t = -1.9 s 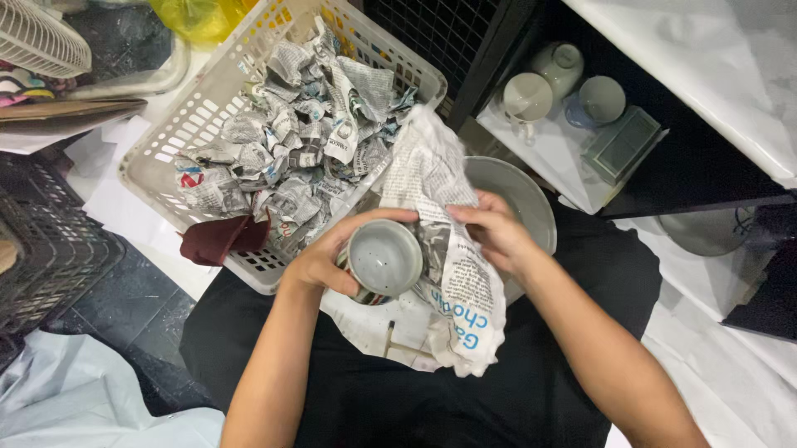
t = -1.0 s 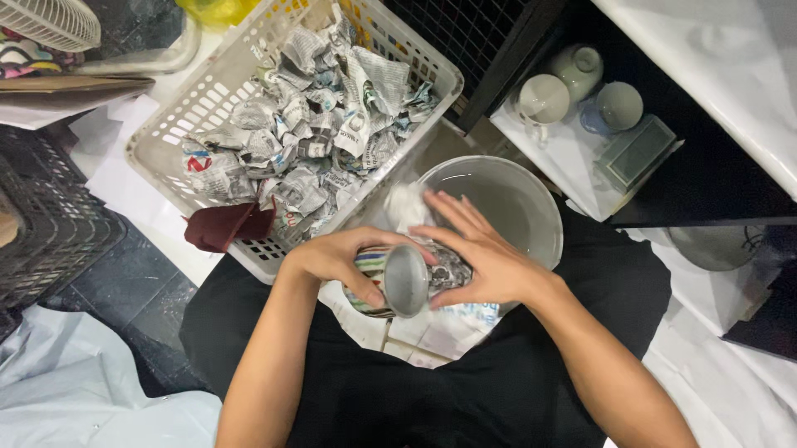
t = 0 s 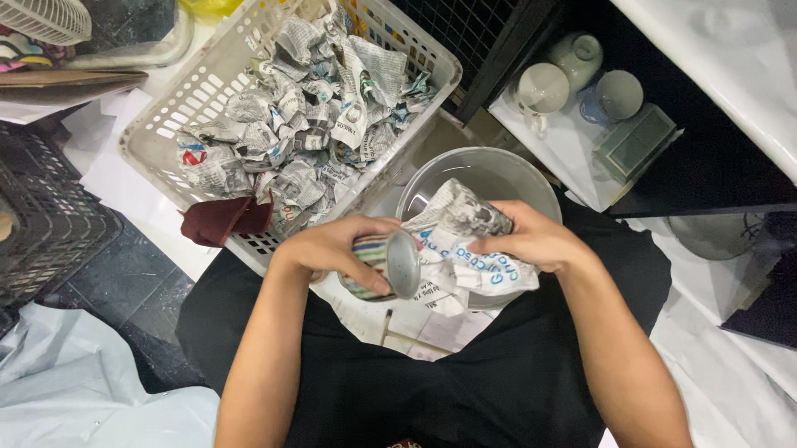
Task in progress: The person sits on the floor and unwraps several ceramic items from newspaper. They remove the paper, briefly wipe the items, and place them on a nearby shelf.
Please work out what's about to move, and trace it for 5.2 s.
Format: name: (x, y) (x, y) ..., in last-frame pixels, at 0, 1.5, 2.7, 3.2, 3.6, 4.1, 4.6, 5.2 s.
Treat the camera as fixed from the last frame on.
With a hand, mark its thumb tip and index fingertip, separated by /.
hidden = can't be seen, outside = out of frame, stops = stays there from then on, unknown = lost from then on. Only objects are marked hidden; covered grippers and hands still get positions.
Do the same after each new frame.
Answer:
striped ceramic cup: (387, 264) (414, 323) (385, 248) (395, 251) (402, 246) (388, 247) (397, 235) (390, 243)
newspaper sheet with blue headline: (463, 249) (490, 297) (453, 253) (482, 212) (461, 199) (459, 242) (470, 231) (421, 190)
left hand: (381, 300)/(420, 254) (386, 349)/(459, 313) (343, 257)/(437, 212) (368, 271)/(429, 225) (374, 252)/(430, 224) (368, 269)/(420, 225) (391, 275)/(422, 210) (392, 268)/(404, 209)
right hand: (471, 251)/(456, 226) (512, 271)/(487, 278) (451, 286)/(455, 278) (474, 218)/(479, 198) (441, 228)/(459, 182) (443, 252)/(444, 237) (462, 219)/(456, 217) (435, 199)/(436, 182)

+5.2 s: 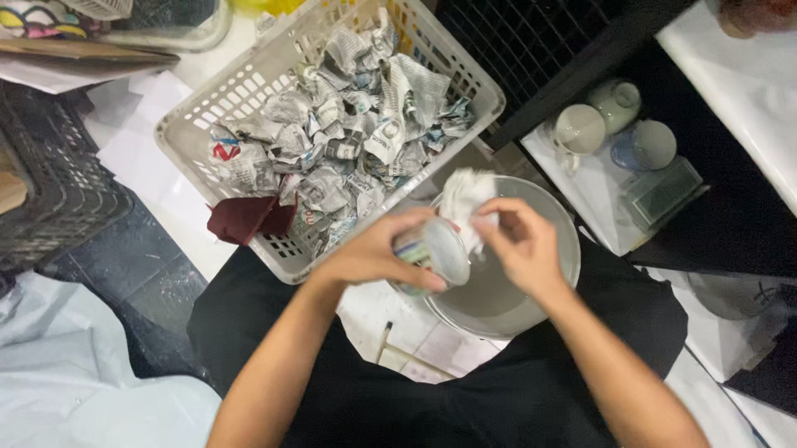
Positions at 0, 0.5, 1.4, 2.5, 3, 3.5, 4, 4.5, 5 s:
striped ceramic cup: (431, 255) (303, 141) (302, 139) (352, 153) (477, 223) (618, 207) (637, 167) (618, 171) (618, 171)
left hand: (430, 281)/(449, 222) (303, 123)/(301, 106) (309, 120)/(299, 101) (357, 165)/(355, 118) (479, 262)/(488, 186) (517, 283)/(524, 227) (502, 268)/(502, 244) (336, 172)/(352, 163) (350, 207)/(342, 184)
right hand: (478, 214)/(481, 198) (424, 158)/(439, 129) (394, 185)/(381, 156) (394, 169)/(381, 141) (454, 259)/(493, 189) (576, 219)/(636, 196) (598, 170)/(664, 169) (548, 193)/(600, 178) (374, 177)/(352, 144)

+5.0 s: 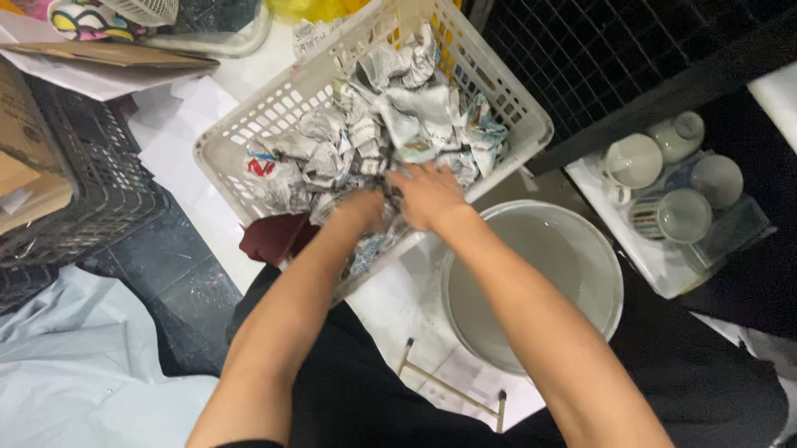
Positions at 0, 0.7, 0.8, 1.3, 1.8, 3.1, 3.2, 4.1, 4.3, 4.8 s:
newspaper sheet with torn strip: hidden (388, 212) (388, 213) (380, 185) (383, 180) (496, 258) (506, 270) (494, 256) stops
left hand: (381, 226)/(374, 203) (386, 230)/(378, 199) (381, 231)/(376, 204) (375, 172)/(378, 167) (372, 126)/(384, 145) (473, 213)/(501, 216) (480, 219)/(503, 220) (480, 215)/(479, 235) (481, 212)/(479, 204) (473, 233)/(497, 222)
right hand: (410, 204)/(389, 170) (420, 184)/(411, 153) (419, 183)/(411, 156) (372, 173)/(391, 158) (398, 147)/(401, 130) (575, 288)/(518, 231) (561, 290)/(529, 246) (493, 264)/(474, 253) (492, 265)/(474, 251) (493, 287)/(495, 259)

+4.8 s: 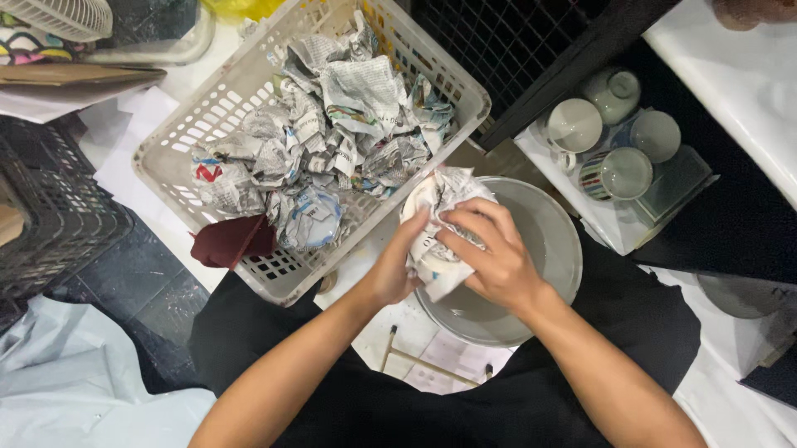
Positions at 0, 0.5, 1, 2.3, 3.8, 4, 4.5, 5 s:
small cream ceramic dish: (430, 228) (429, 221) (450, 221) (465, 218) (419, 258) (427, 263) (428, 282) (419, 279)
newspaper sheet with torn strip: (446, 231) (444, 225) (529, 185) (516, 188) (480, 232) (479, 241) (480, 260) (472, 266)
left hand: (422, 213)/(447, 200) (422, 192)/(444, 164) (450, 237)/(446, 173) (419, 227)/(428, 159) (418, 234)/(425, 226) (431, 245)/(440, 238) (444, 272)/(445, 264) (429, 258)/(439, 249)
right hand: (444, 262)/(441, 234) (426, 256)/(442, 216) (580, 165)/(568, 151) (488, 198)/(487, 182) (486, 230)/(479, 207) (497, 263)/(478, 223) (467, 242)/(465, 192) (490, 249)/(457, 225)

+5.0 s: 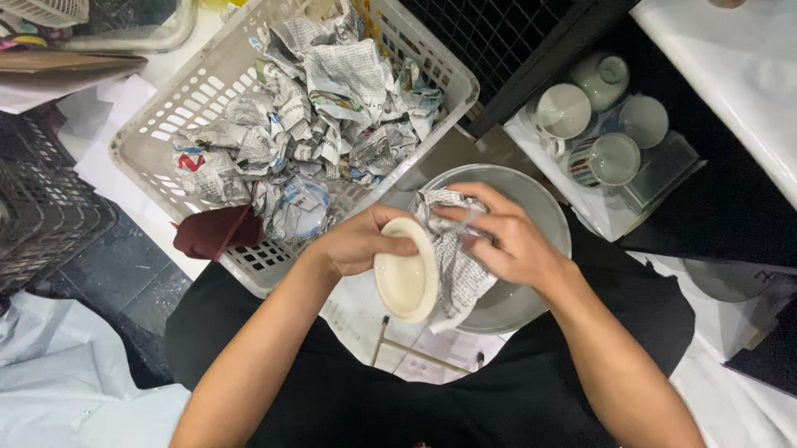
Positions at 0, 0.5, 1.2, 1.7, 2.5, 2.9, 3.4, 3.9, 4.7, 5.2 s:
small cream ceramic dish: (406, 270) (411, 269) (371, 256) (379, 294) (412, 251) (409, 248) (424, 252) (429, 233) (435, 244) (451, 272)
newspaper sheet with torn strip: (458, 255) (467, 267) (456, 232) (443, 264) (446, 212) (459, 207) (456, 198) (456, 175) (411, 122) hidden
left hand: (415, 248)/(425, 239) (427, 257)/(433, 249) (385, 241)/(403, 227) (397, 295)/(408, 282) (424, 243)/(432, 228) (421, 239)/(427, 219) (432, 234)/(440, 224) (436, 221)/(441, 206) (440, 221)/(444, 219) (455, 247)/(459, 241)
right hand: (476, 238)/(442, 214) (446, 242)/(448, 213) (466, 228)/(461, 226) (455, 262)/(441, 261) (439, 220)/(436, 191) (453, 204)/(447, 192) (462, 206)/(461, 166) (485, 184)/(479, 170) (435, 127)/(414, 129) (404, 143)/(404, 136)

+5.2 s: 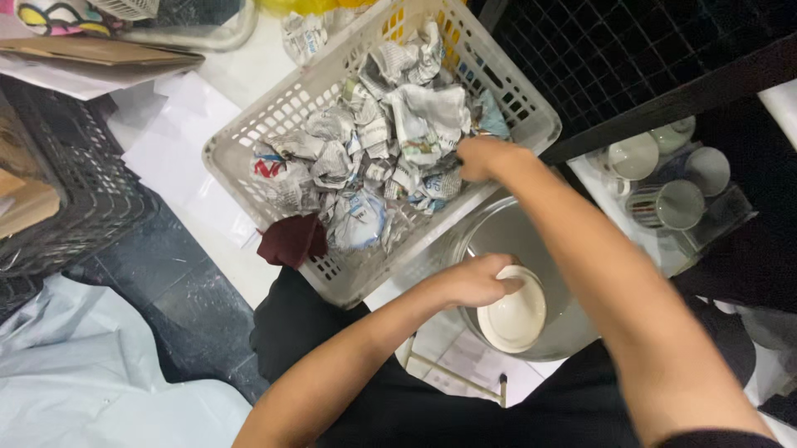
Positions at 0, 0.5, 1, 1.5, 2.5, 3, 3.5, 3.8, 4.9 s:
small cream ceramic dish: (512, 309) (530, 265) (566, 288) outside outside outside hidden hidden hidden
left hand: (521, 285)/(520, 277) (516, 237)/(513, 223) (553, 251)/(565, 251) outside (709, 394)/(696, 372) (522, 292)/(521, 271) (372, 198)/(372, 187) (384, 175)/(379, 162) (393, 185)/(380, 172)
right hand: (467, 174)/(466, 165) outside outside outside outside outside outside (408, 236)/(407, 224) (388, 225)/(376, 218)

